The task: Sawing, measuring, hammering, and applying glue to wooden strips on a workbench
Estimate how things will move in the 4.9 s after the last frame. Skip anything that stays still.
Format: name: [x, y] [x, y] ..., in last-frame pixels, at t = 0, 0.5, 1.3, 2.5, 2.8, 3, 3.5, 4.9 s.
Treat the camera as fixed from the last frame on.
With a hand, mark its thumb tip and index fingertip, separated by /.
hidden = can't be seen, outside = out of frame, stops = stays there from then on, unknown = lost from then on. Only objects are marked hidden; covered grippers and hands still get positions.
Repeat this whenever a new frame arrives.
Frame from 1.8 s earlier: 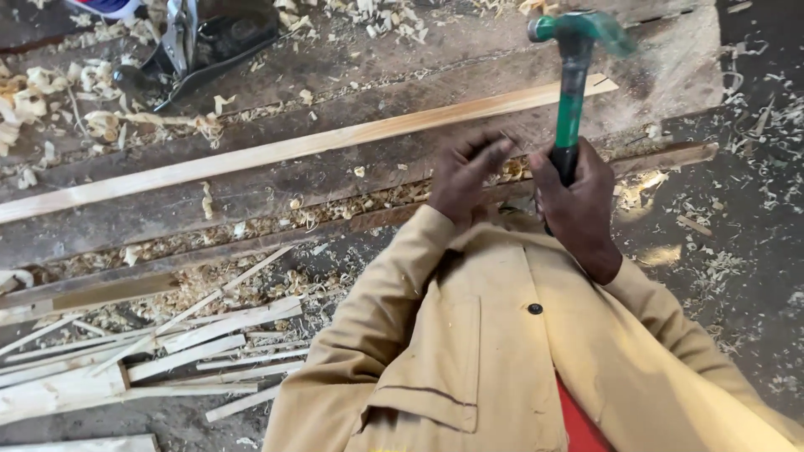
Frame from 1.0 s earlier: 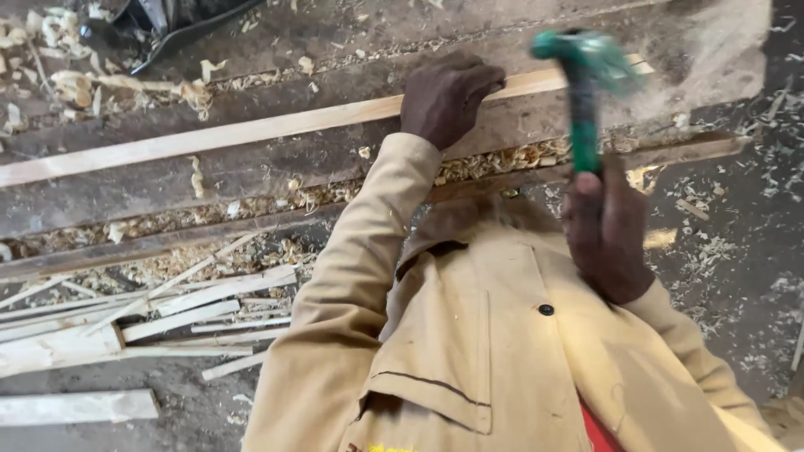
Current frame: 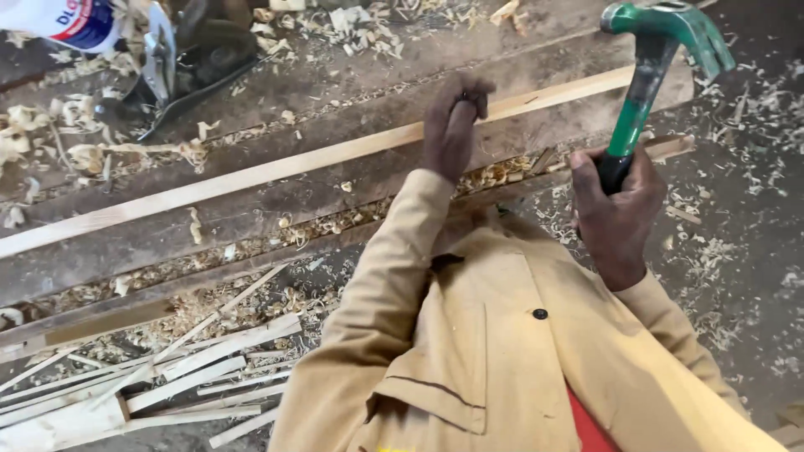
green claw hammer: [637, 103] [531, 135] [416, 173] [426, 170] [487, 158] [490, 169] [502, 164] [345, 215]
long pale wooden strip: [314, 159] [314, 159] [287, 169] [290, 174] [365, 156] [391, 153] [386, 157] [317, 196]
left hand: [476, 99]/[497, 92] [488, 179]/[499, 166] [345, 143]/[349, 144] [357, 153]/[360, 153] [413, 134]/[427, 112] [398, 122]/[402, 110] [394, 124]/[400, 108] [345, 258]/[346, 259]
right hand: [578, 152]/[583, 163] [491, 183]/[497, 186] [426, 211]/[433, 213] [436, 207]/[452, 216] [488, 204]/[497, 214] [499, 207]/[504, 216] [503, 204]/[514, 220] [331, 259]/[338, 263]

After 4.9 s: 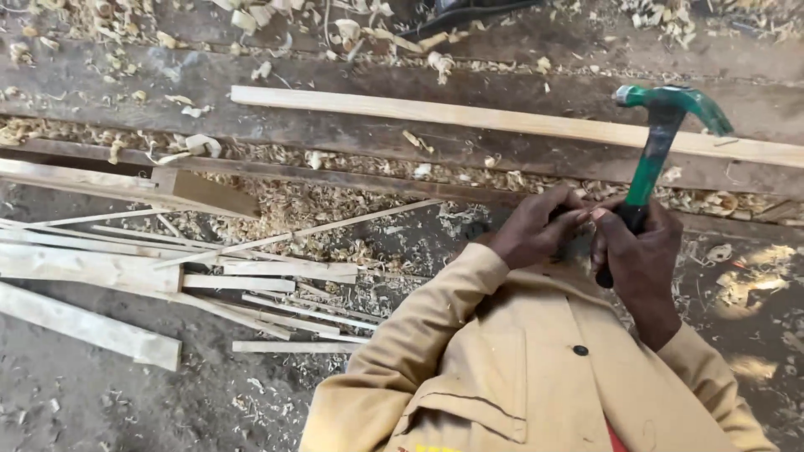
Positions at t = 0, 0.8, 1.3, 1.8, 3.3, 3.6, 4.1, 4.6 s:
green claw hammer: [651, 163] [796, 124] [702, 177] [723, 177] [737, 151] [649, 172] [598, 151] [554, 167]
long pale wooden strip: [628, 134] [679, 145] [690, 132] [679, 131] [731, 154] [682, 157] [682, 157] [645, 151]
left hand: [584, 212]/[582, 214] [642, 132]/[649, 129] [644, 125]/[643, 125] [640, 113]/[638, 112] [698, 150]/[717, 143] [622, 166]/[638, 187] [540, 158]/[543, 159] [509, 123]/[508, 129]
right hand: [597, 204]/[600, 210] [733, 160]/[751, 162] [700, 213]/[674, 225] [716, 216]/[680, 217] [671, 186]/[690, 187] [612, 192]/[625, 201] [567, 196]/[584, 201] [559, 205]/[561, 219]

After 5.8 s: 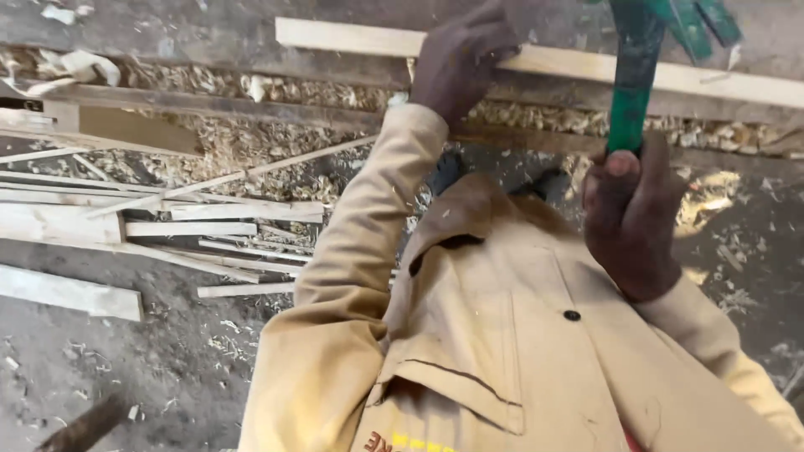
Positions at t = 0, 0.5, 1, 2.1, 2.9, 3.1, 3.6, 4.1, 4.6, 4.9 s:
green claw hammer: [631, 94] [694, 57] [590, 99] [515, 105] [519, 85] [513, 84] [553, 78] [566, 103] [587, 88] [569, 105]
long pale wooden strip: [691, 80] [787, 102] [767, 109] [691, 110] [654, 99] [669, 112] [736, 121] [736, 121] [736, 121] [769, 110]
left hand: [516, 47]/[514, 59] [624, 69]/[648, 47] [546, 131]/[563, 145] [385, 63]/[402, 62] [396, 70]/[411, 54] [402, 70]/[408, 60] [379, 84]/[394, 61] [518, 137]/[546, 158] [518, 99]/[524, 105] [503, 63]/[509, 63]
right hand: [606, 161]/[593, 180] [626, 117]/[638, 114] [555, 144]/[559, 148] [509, 167]/[523, 187] [476, 163]/[486, 161] [477, 154]/[488, 164] [479, 157]/[501, 150] [528, 153]/[549, 166] [542, 160]/[560, 159] [573, 170]/[556, 177]

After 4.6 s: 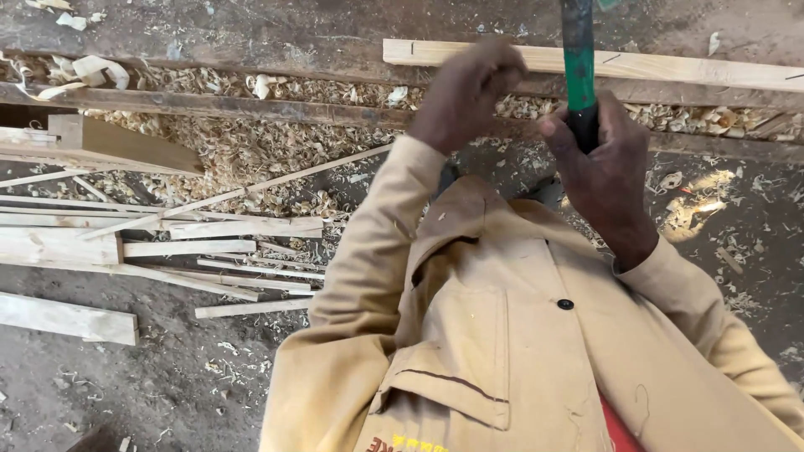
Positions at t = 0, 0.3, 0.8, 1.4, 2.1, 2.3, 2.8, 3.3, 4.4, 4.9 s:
green claw hammer: [579, 69] [563, 86] [554, 103] [610, 34] outside stops
long pale wooden strip: [754, 75] [756, 64] [725, 56] outside outside outside outside outside outside outside
left hand: [514, 72]/[521, 77] [499, 40]/[504, 40] [495, 44]/[508, 34] [491, 6]/[514, 1] outside outside [479, 78]/[466, 82] [275, 31]/[268, 10] outside/[317, 5] outside/[313, 9]
right hand: [542, 121]/[558, 125] [571, 129]/[555, 146] [572, 137]/[568, 143] [622, 60]/[649, 77] [774, 107]/outside [787, 105]/[797, 76] [776, 95]/[753, 59] outside outside outside

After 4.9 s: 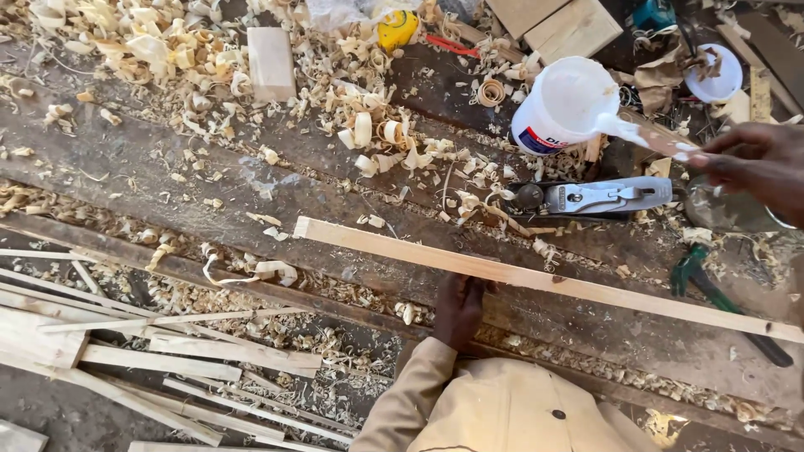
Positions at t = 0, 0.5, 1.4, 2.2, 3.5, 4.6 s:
long pale wooden strip: [546, 282] [537, 275] [553, 283] [582, 282] [633, 291] [621, 287]
thin wooden glue spreader: [685, 151] [611, 182] [450, 251] [593, 303] [746, 384] outside
left hand: [484, 277]/[495, 287] [479, 283]/[490, 274] [472, 281]/[481, 270] [489, 271]/[499, 280] [499, 267]/[510, 276] [488, 263]/[497, 260]
right hand: [694, 159]/[699, 156] [567, 196]/[566, 198] [447, 263]/[450, 251] [596, 313]/[598, 306] [755, 384]/[766, 387] outside

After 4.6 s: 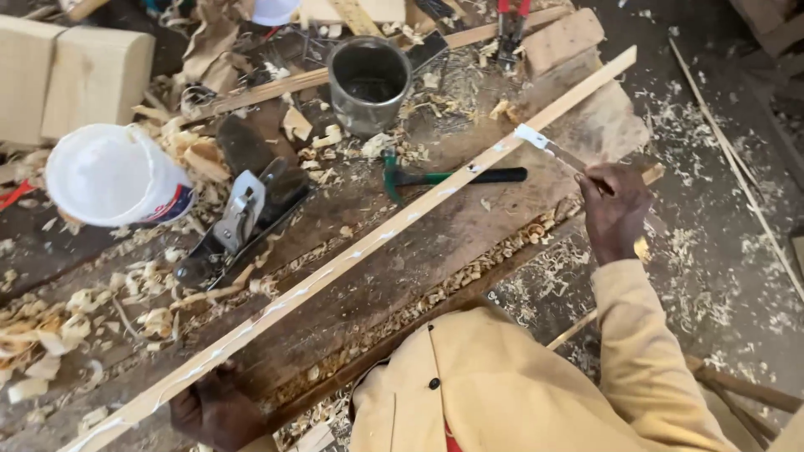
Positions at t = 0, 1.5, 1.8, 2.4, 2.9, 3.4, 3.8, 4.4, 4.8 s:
long pale wooden strip: [358, 252] hidden [375, 244] [380, 246] [370, 245] [368, 251] [363, 258] [319, 294] [289, 319]
thin wooden glue spreader: [582, 168] [668, 100] [660, 114] [662, 113] [613, 144] [542, 198] [448, 275] [384, 331] [312, 390]
right hand: [584, 171]/[591, 173] [669, 99]/[671, 98] [664, 113]/[661, 120] [658, 115]/[661, 115] [613, 152]/[613, 159] [540, 206]/[549, 219] [460, 290]/[461, 292] [388, 343]/[395, 345] [318, 400]/[324, 400]

